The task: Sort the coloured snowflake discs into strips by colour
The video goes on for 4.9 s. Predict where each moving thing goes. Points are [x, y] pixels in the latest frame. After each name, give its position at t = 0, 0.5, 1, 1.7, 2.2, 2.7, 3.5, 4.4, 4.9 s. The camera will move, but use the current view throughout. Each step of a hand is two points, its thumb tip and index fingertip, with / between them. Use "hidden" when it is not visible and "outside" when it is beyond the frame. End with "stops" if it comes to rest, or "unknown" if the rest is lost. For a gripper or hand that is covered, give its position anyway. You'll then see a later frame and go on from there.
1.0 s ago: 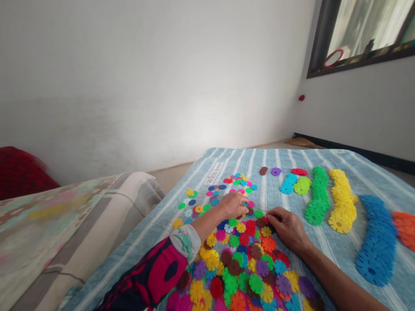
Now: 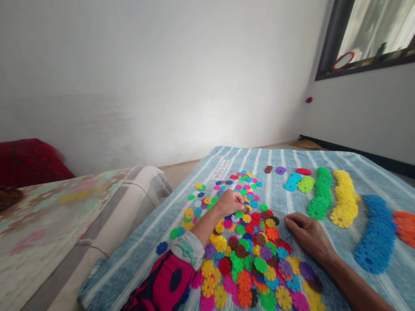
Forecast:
brown snowflake disc: [246, 204] [246, 205] [248, 206] [251, 206] [264, 174] [266, 169] stops
left hand: [243, 207]/[244, 206] [245, 211]/[246, 206] [245, 215]/[248, 210] [248, 210]/[249, 208] [264, 176]/[262, 175] [269, 170]/[264, 171] [271, 167]/[265, 173] [260, 216]/[268, 216] [262, 218]/[266, 215]

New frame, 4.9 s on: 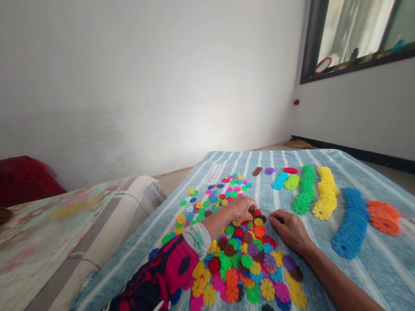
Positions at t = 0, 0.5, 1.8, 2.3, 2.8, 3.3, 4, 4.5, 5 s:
brown snowflake disc: [252, 211] [255, 206] hidden hidden hidden hidden hidden [233, 218] [240, 222]
black snowflake disc: [262, 219] [262, 219] [269, 219] stops
brown snowflake disc: [296, 274] [296, 274] [296, 274] [296, 274] [296, 274] [297, 273] [296, 256] [248, 224] [237, 223]
left hand: [251, 219]/[255, 216] [255, 213]/[259, 212] [228, 214]/[229, 215] [229, 214]/[230, 215] [230, 215]/[231, 217] [229, 215]/[231, 216] [228, 215]/[230, 218] [231, 217]/[233, 218] [239, 224]/[240, 223]
right hand: [271, 217]/[268, 223] [271, 217]/[269, 223] [266, 221]/[267, 221] [271, 221]/[269, 219] [273, 224]/[272, 224] [299, 267]/[304, 272] [299, 257]/[306, 263] [253, 224]/[254, 227] [239, 222]/[241, 222]

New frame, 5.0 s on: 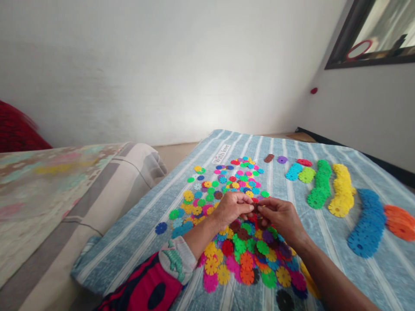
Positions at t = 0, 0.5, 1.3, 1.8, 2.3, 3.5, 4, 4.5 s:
brown snowflake disc: [253, 206] [252, 203] [252, 205] [255, 207] [251, 196] [266, 158] stops
brown snowflake disc: [255, 207] [252, 203] [253, 206] [256, 208] [252, 196] [267, 157] stops
brown snowflake disc: [262, 223] [262, 223] [258, 210] [257, 208] [252, 196] [266, 158] stops
left hand: [254, 208]/[254, 207] [251, 204]/[250, 202] [253, 209]/[254, 205] [256, 213]/[256, 208] [251, 200]/[252, 197] [269, 157]/[266, 157] [265, 161]/[264, 161] [264, 161]/[265, 161]
right hand: [257, 207]/[255, 207] [266, 224]/[262, 226] [260, 208]/[266, 214] [258, 205]/[262, 211] [279, 193]/[277, 198] [282, 197]/[279, 201] stops

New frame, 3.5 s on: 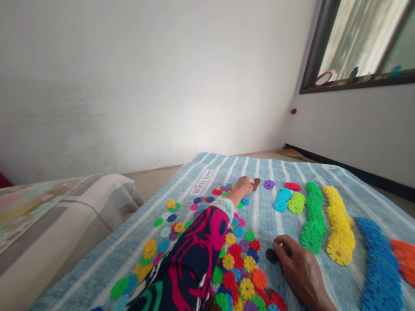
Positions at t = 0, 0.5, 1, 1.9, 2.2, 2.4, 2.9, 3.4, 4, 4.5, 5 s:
pile of mixed-colour snowflake discs: [230, 263] [230, 263] [230, 263] [230, 263] [230, 263] [230, 263] [232, 269] [235, 275] [247, 264] [246, 261] [246, 258]
left hand: [258, 184]/[255, 184] [254, 189]/[254, 189] [253, 189]/[254, 189] [232, 232]/[235, 238] [227, 263]/[231, 266] [221, 284]/[225, 280] unknown
right hand: [274, 243]/[272, 248] [275, 243]/[272, 247] [275, 243]/[272, 247] [279, 245]/[276, 246] [280, 245]/[278, 245] [281, 245]/[280, 246] [282, 249]/[281, 247] [282, 252]/[282, 250] stops

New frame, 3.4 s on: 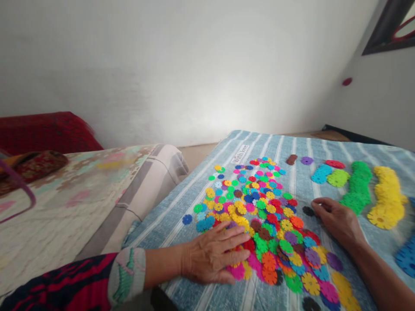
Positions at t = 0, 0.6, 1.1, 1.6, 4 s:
pile of mixed-colour snowflake discs: [259, 226] [270, 221] [270, 219] [271, 216] [276, 207]
left hand: [235, 288]/[251, 257] [252, 198]/[252, 184] unknown

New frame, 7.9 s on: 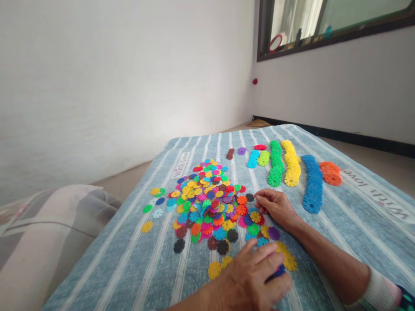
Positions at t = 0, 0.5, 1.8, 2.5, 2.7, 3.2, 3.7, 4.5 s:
green snowflake disc: hidden hidden [204, 207] [196, 207] [194, 208] [193, 207] [192, 206] hidden
left hand: outside/[286, 279] [255, 246]/[254, 231] [204, 208]/[209, 200] [193, 208]/[201, 202] [194, 207]/[200, 204] [204, 215]/[206, 210] [198, 209]/[199, 206] [193, 223]/[194, 226]

